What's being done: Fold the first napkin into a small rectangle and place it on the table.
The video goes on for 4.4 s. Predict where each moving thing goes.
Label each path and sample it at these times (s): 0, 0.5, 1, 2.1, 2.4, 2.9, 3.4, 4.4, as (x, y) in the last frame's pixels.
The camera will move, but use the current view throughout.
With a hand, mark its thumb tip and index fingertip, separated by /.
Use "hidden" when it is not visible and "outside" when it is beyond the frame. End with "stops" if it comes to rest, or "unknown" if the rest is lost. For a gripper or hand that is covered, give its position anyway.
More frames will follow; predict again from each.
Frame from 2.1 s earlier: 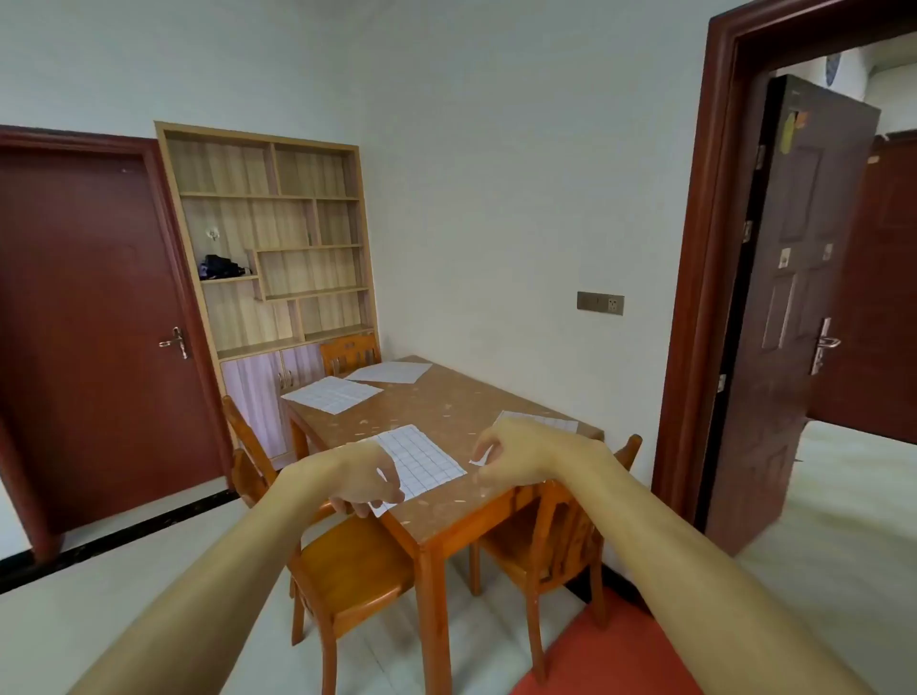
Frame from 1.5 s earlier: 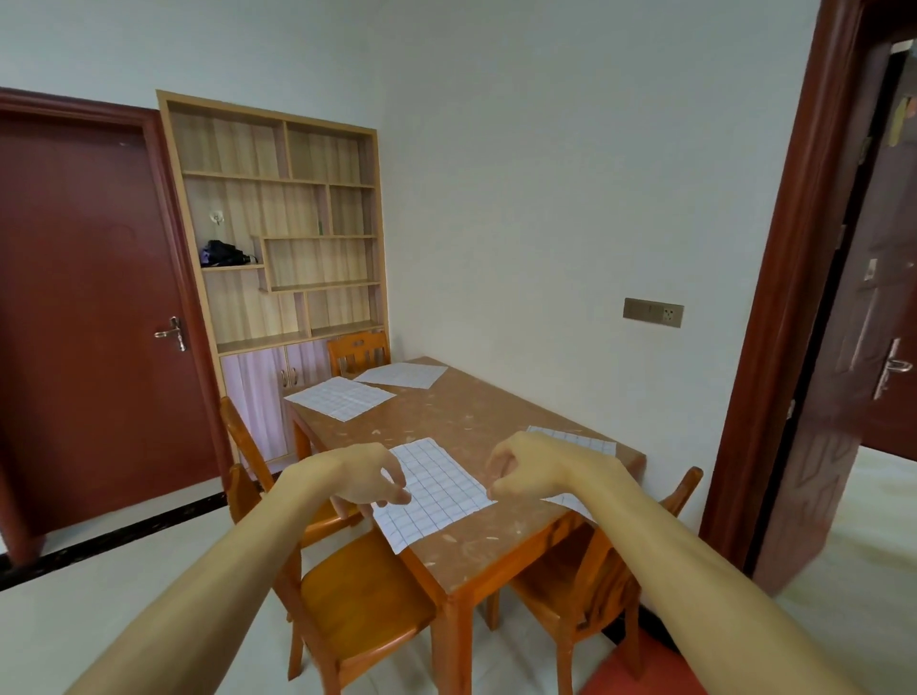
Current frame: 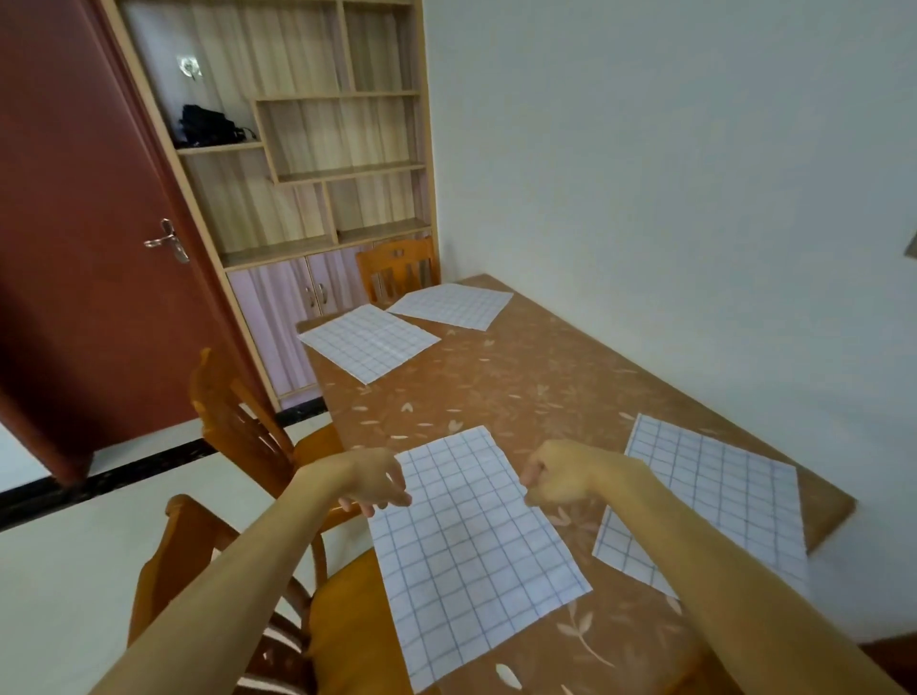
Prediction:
white checkered napkin: (466, 540) (459, 533) (470, 559) (464, 538) (444, 505) (440, 427) (451, 404) (473, 390)
left hand: (410, 494)/(406, 485) (386, 457)/(384, 458) (375, 467)/(365, 467) (395, 438)/(388, 443) (418, 397)/(411, 402) (418, 365)/(434, 355) (412, 315)/(411, 300) (426, 331)/(437, 313)
right hand: (522, 501)/(521, 482) (466, 454)/(462, 455) (481, 444)/(489, 435) (454, 423)/(458, 422) (433, 396)/(444, 413) (434, 338)/(428, 339) (485, 313)/(471, 325) (519, 301)/(513, 298)

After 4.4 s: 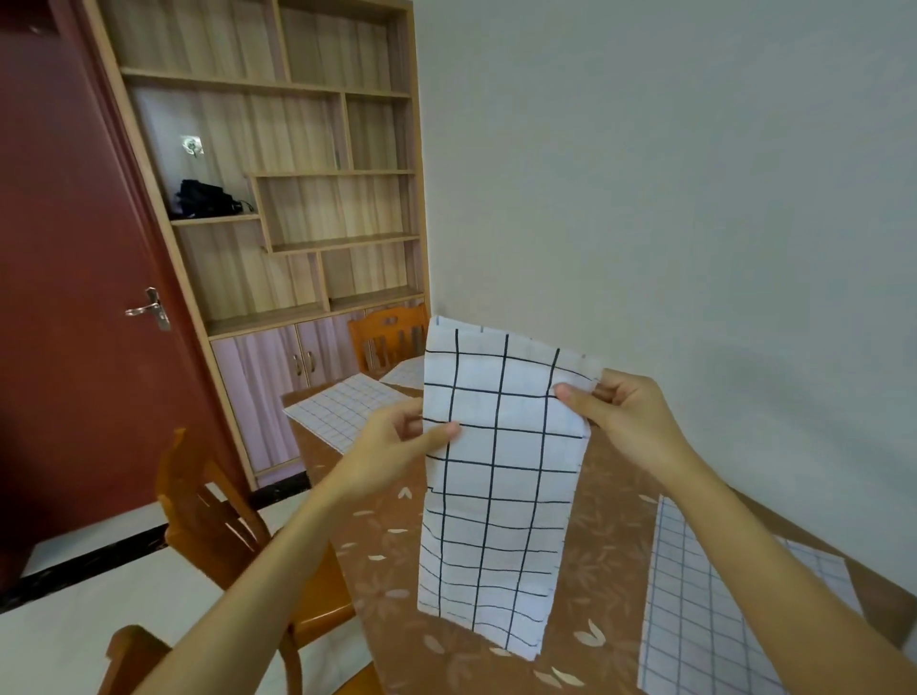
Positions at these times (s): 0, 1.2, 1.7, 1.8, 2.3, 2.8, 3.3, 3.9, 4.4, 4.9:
white checkered napkin: (499, 490) (529, 464) (542, 484) (532, 481) (533, 493) (542, 488) (551, 501) (506, 500) (528, 520) (529, 537)
left hand: (451, 428)/(462, 405) (490, 487)/(481, 499) (518, 369)/(524, 378) (505, 365)/(515, 368) (477, 368)/(491, 376) (469, 375)/(479, 368) (450, 367)/(476, 375) (460, 371)/(459, 337) (469, 425)/(471, 423) (457, 449)/(470, 421)
right hand: (562, 394)/(556, 390) (540, 289)/(540, 288) (526, 345)/(522, 317) (562, 336)/(571, 290) (593, 394)/(578, 392) (607, 384)/(596, 400) (638, 388)/(609, 393) (577, 412)/(572, 378) (570, 441)/(563, 415) (575, 459)/(567, 434)

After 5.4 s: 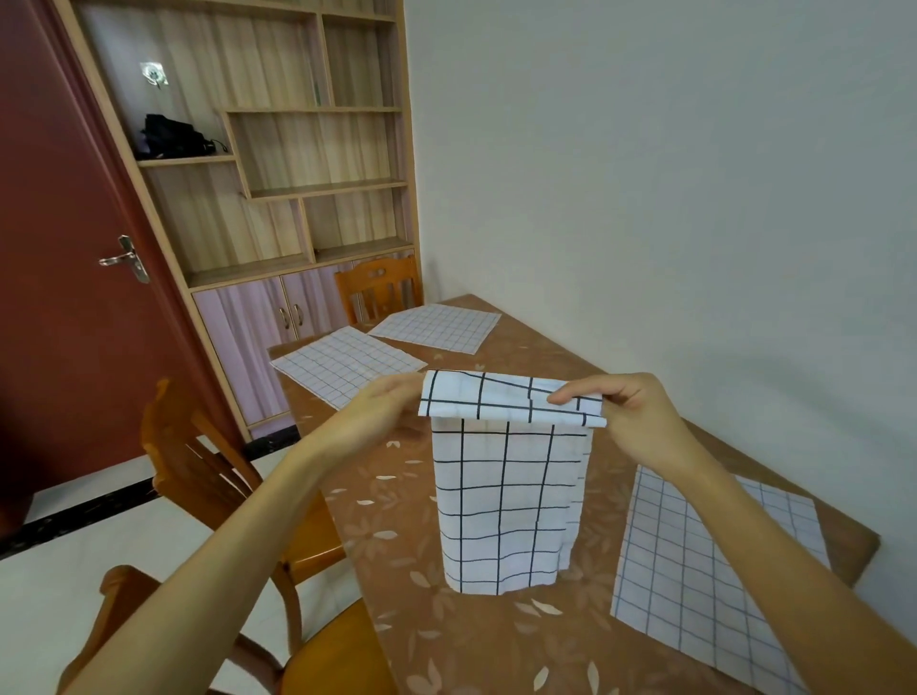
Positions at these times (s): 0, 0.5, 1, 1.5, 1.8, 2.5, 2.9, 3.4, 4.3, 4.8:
white checkered napkin: (509, 477) (492, 471) (504, 464) (499, 480) (499, 485) (508, 469) (498, 482) (486, 473) (507, 438) (503, 451)
left hand: (431, 374)/(460, 382) (443, 391)/(447, 395) (438, 402)/(449, 377) (414, 366)/(447, 373) (440, 409)/(457, 397) (418, 373)/(453, 413) (433, 408)/(448, 383) (428, 413)/(443, 386) (430, 410)/(432, 395) (433, 404)/(438, 402)
right hand: (584, 410)/(553, 399) (593, 354)/(555, 360) (555, 404)/(549, 376) (571, 400)/(555, 394) (573, 382)/(548, 371) (553, 396)/(545, 388) (569, 412)/(548, 392) (551, 417)/(541, 399) (556, 428)/(549, 382) (553, 408)/(548, 384)

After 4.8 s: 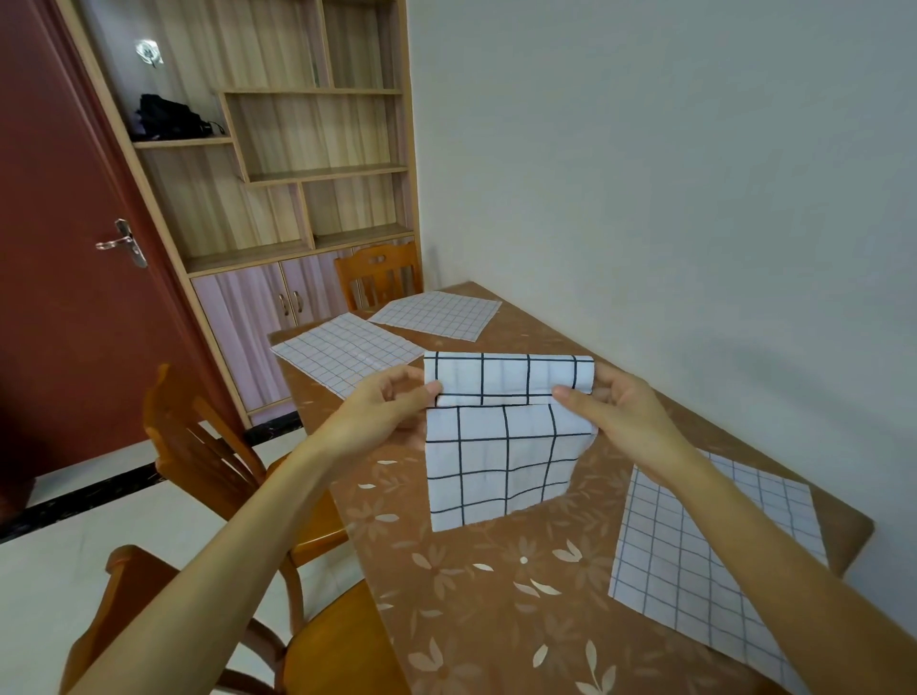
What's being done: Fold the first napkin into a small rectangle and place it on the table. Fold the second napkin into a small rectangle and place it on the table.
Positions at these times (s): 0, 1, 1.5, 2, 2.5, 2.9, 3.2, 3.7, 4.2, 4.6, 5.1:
white checkered napkin: (507, 433) (503, 432) (495, 440) (499, 447) (484, 504) (453, 573) (457, 607) (460, 600) (462, 610) stops
left hand: (438, 385)/(442, 384) (431, 394)/(442, 384) (439, 424)/(446, 406) (433, 414)/(451, 426) (450, 490)/(445, 476) (424, 539)/(422, 544) (451, 562)/(435, 561) (459, 562)/(442, 558) (455, 593)/(464, 558) (465, 589)/(457, 559) (527, 633)/(528, 646)
right hand: (558, 390)/(553, 366) (543, 403)/(541, 382) (546, 407)/(536, 385) (559, 431)/(536, 427) (521, 510)/(521, 473) (485, 570)/(490, 573) (481, 614)/(489, 623) (446, 657)/(456, 606) (457, 681)/(475, 623) (504, 664)/(488, 635) outside/(605, 685)

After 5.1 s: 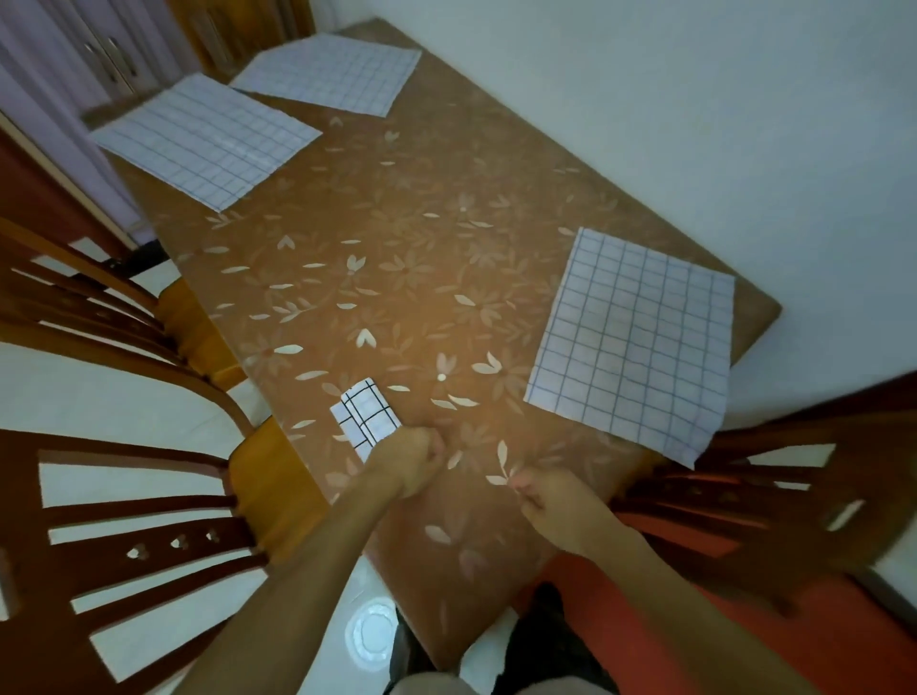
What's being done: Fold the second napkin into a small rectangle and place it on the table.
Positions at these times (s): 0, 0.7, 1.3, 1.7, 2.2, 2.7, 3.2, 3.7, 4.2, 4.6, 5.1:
white checkered napkin: (638, 341) (638, 341) (629, 345) (648, 346) (625, 391) (596, 419) (603, 389) (576, 358) (571, 364) (565, 364) (584, 304)
left hand: (435, 451)/(438, 459) (647, 463)/(636, 466) (683, 438)/(661, 452) (686, 399)/(682, 400) (649, 427)/(625, 417) (588, 457)/(572, 458) (680, 385)/(657, 400) (624, 356)/(644, 348) (640, 360)/(626, 343) (604, 371)/(614, 358) (625, 288)/(521, 283)
right hand: (524, 494)/(507, 485) (740, 469)/(717, 459) (711, 409)/(706, 407) (730, 400)/(717, 394) (747, 381)/(744, 378) (724, 427)/(720, 417) (704, 449)/(687, 441) (736, 355)/(736, 334) (753, 316)/(767, 298) (699, 359)/(700, 347) (784, 270)/(787, 292)

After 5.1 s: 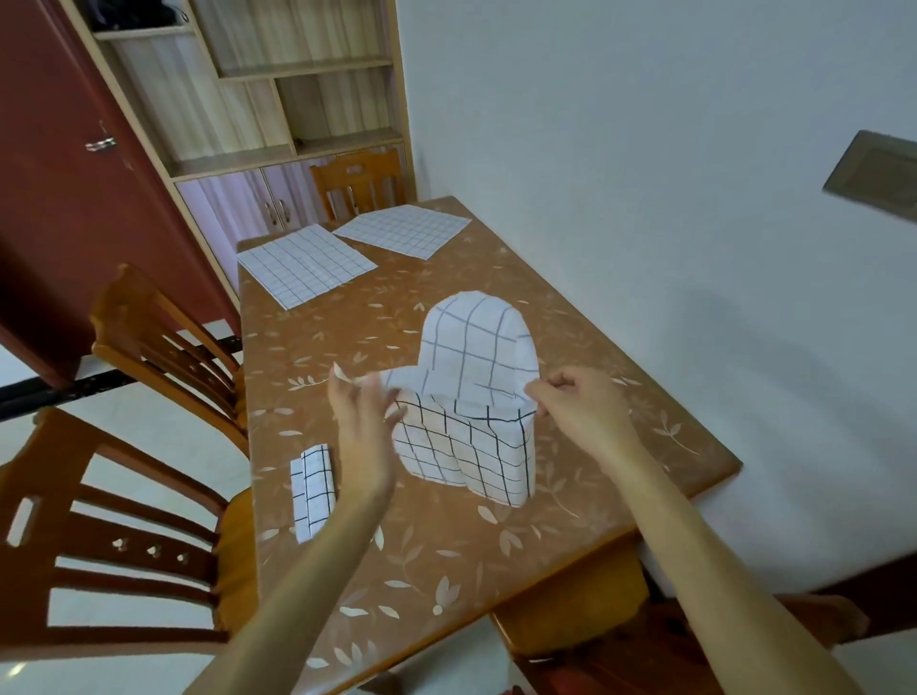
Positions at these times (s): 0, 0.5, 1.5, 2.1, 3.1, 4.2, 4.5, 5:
white checkered napkin: (467, 406) (506, 426) (469, 441) (480, 405) (491, 379) (485, 341) (481, 362) (482, 375)
left hand: (376, 371)/(344, 364) (499, 368)/(499, 344) (433, 342)/(425, 329) (417, 339)/(404, 332) (398, 293)/(388, 289) (380, 290)/(387, 286) (354, 272)/(372, 269) (349, 262)/(382, 279)
right hand: (531, 386)/(535, 403) (498, 352)/(500, 368) (516, 421)/(535, 429) (541, 330)/(535, 334) (606, 290)/(580, 300) (600, 277)/(592, 274) (628, 270)/(597, 267) (636, 288)/(603, 306)

